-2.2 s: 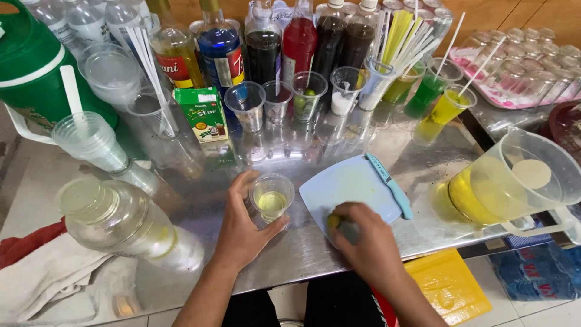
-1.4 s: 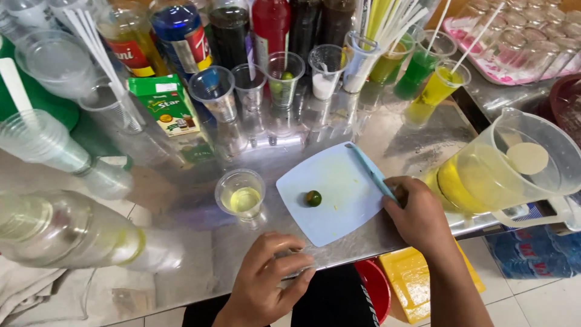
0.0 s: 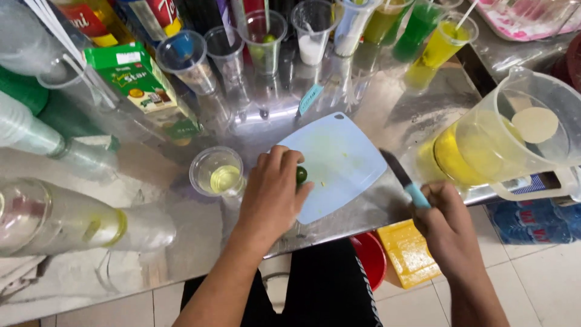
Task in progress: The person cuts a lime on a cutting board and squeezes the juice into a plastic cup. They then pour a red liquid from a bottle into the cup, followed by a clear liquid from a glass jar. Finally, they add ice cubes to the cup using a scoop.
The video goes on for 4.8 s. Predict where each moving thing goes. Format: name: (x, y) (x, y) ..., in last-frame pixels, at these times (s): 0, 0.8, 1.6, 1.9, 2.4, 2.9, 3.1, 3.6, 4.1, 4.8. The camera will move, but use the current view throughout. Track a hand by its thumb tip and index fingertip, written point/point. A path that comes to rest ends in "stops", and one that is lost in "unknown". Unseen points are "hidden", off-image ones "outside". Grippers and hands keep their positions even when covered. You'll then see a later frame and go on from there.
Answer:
small green lime: (300, 174) (300, 198) (302, 186) (305, 185) (305, 184) (305, 187) (305, 185) (304, 186) (305, 187) (301, 190)
knife with a teal handle: (408, 183) (381, 163) (325, 195) (322, 196) (315, 191) (313, 191) (314, 192) (310, 190) (307, 189) (336, 216)
light blue cutting board: (327, 167) (321, 185) stops
left hand: (311, 185)/(299, 163) (306, 211)/(294, 177) (306, 195)/(304, 184) (305, 194)/(305, 183) (308, 193)/(305, 185) (307, 194)/(305, 187) (306, 194)/(304, 186) (306, 197)/(303, 188) (305, 198)/(302, 190) (304, 195)/(302, 182)
right hand: (419, 210)/(419, 204) (385, 179)/(379, 185) (342, 226)/(329, 199) (342, 233)/(328, 206) (328, 223)/(319, 199) (331, 223)/(322, 198) (329, 225)/(324, 201) (331, 218)/(319, 195) (324, 216)/(317, 192) (354, 240)/(345, 216)

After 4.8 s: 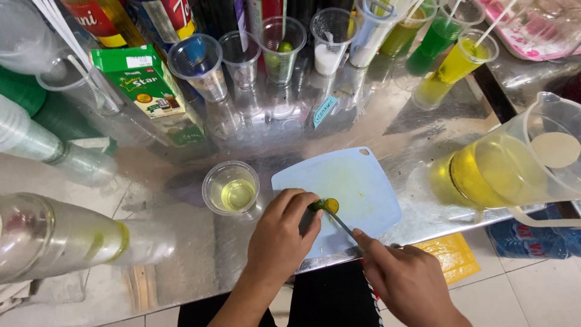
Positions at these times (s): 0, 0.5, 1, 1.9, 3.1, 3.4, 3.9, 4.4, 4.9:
small green lime: (316, 206) (310, 200) (304, 201) (303, 199) stops
cut lime slice: (331, 205) (331, 205) (331, 202) (334, 201) (322, 211) (319, 212) (318, 214) (316, 217) (342, 202)
knife with a teal handle: (354, 236) (378, 213) hidden hidden hidden (353, 225) stops
left hand: (319, 212)/(317, 198) (313, 214)/(310, 191) (310, 215)/(310, 192) (311, 215)/(311, 195) (319, 217)/(314, 205) (318, 215)/(313, 209) (313, 213)/(310, 208) (311, 214)/(314, 206) (297, 219)/(281, 177)
right hand: (367, 258)/(358, 233) (373, 209)/(374, 184) (334, 213)/(338, 195) (335, 211)/(332, 186) (328, 210)/(328, 198) (324, 211)/(324, 206) (333, 215)/(323, 205) (319, 220)/(328, 218) (343, 206)/(336, 189)

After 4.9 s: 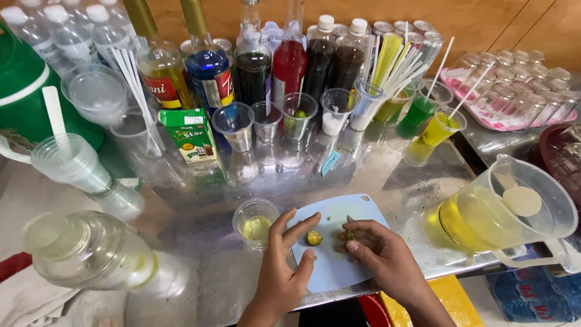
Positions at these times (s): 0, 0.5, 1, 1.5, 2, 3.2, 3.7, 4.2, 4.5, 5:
cut lime slice: (349, 236) (348, 231) (305, 208) (279, 213) (256, 218) hidden (249, 215) (249, 216) (250, 214) (256, 214)
left hand: (311, 250)/(298, 213) (258, 276)/(232, 214) (228, 267)/(209, 238) (228, 264)/(212, 239) (227, 261)/(215, 239) (228, 260)/(218, 239) (228, 259)/(221, 239) (228, 260)/(221, 241) (229, 247)/(226, 227) (248, 219)/(251, 215)
right hand: (348, 244)/(342, 229) (342, 240)/(340, 227) (301, 218)/(296, 201) (256, 214)/(255, 209) (257, 217)/(260, 221) (276, 206)/(259, 214) (253, 221)/(262, 217) (253, 219)/(262, 217) (255, 220)/(253, 217) (260, 222)/(259, 217)

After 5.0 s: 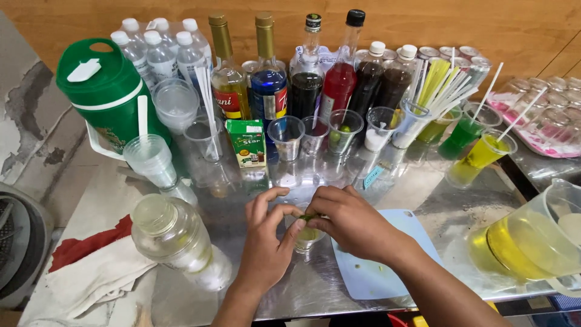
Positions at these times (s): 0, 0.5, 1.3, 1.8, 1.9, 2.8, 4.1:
right hand: (309, 226)/(308, 220) (307, 217)/(301, 211) (312, 216)/(301, 206) (308, 210)/(308, 216) (309, 214)/(310, 214) (312, 220)/(314, 208) (319, 201)/(317, 197)

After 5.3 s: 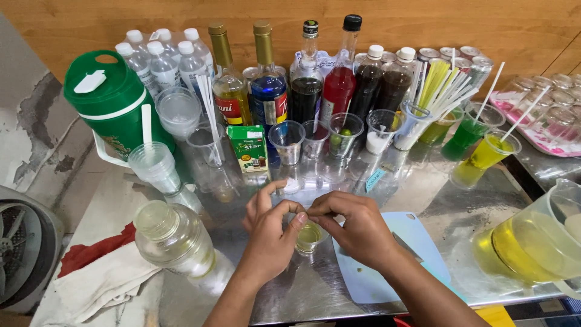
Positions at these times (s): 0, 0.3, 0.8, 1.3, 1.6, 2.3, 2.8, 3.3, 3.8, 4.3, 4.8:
cut lime slice: (307, 215) (306, 215) (305, 216) (314, 218) (312, 218) (313, 216) (311, 220) (309, 222) (310, 222) (313, 227) (340, 228)
left hand: (303, 214)/(303, 222) (303, 215)/(304, 222) (303, 217)/(304, 222) (313, 224)/(307, 214) (313, 224)/(305, 215) (306, 217)/(304, 219) (306, 222)/(306, 220) (304, 224)/(305, 221) (310, 229)/(307, 217) (316, 230)/(311, 226) (335, 227)/(334, 233)
right hand: (311, 219)/(308, 214) (312, 221)/(307, 216) (311, 223)/(307, 219) (319, 210)/(316, 217) (317, 218)/(318, 220) (316, 225)/(313, 213) (317, 225)/(315, 219) (315, 225)/(315, 221) (320, 225)/(319, 223) (321, 229)/(319, 228) (344, 232)/(346, 232)

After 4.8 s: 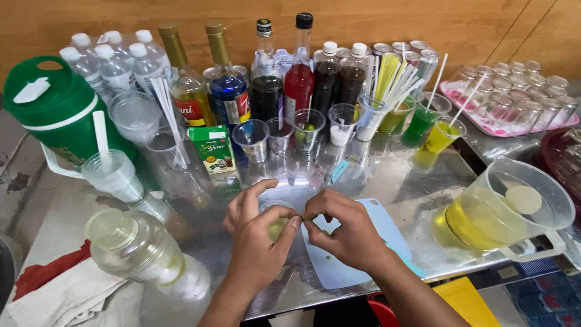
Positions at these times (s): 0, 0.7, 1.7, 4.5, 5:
cut lime slice: (302, 218) (346, 234) (355, 250) hidden hidden
knife with a teal handle: (396, 253) hidden (380, 251) hidden (359, 198)
left hand: (298, 218)/(298, 224) (341, 239)/(335, 234) (269, 260)/(259, 244) unknown
right hand: (307, 222)/(307, 222) (353, 240)/(358, 232) (376, 260)/(372, 240) (237, 5)/(258, 16) (248, 20)/(266, 27)

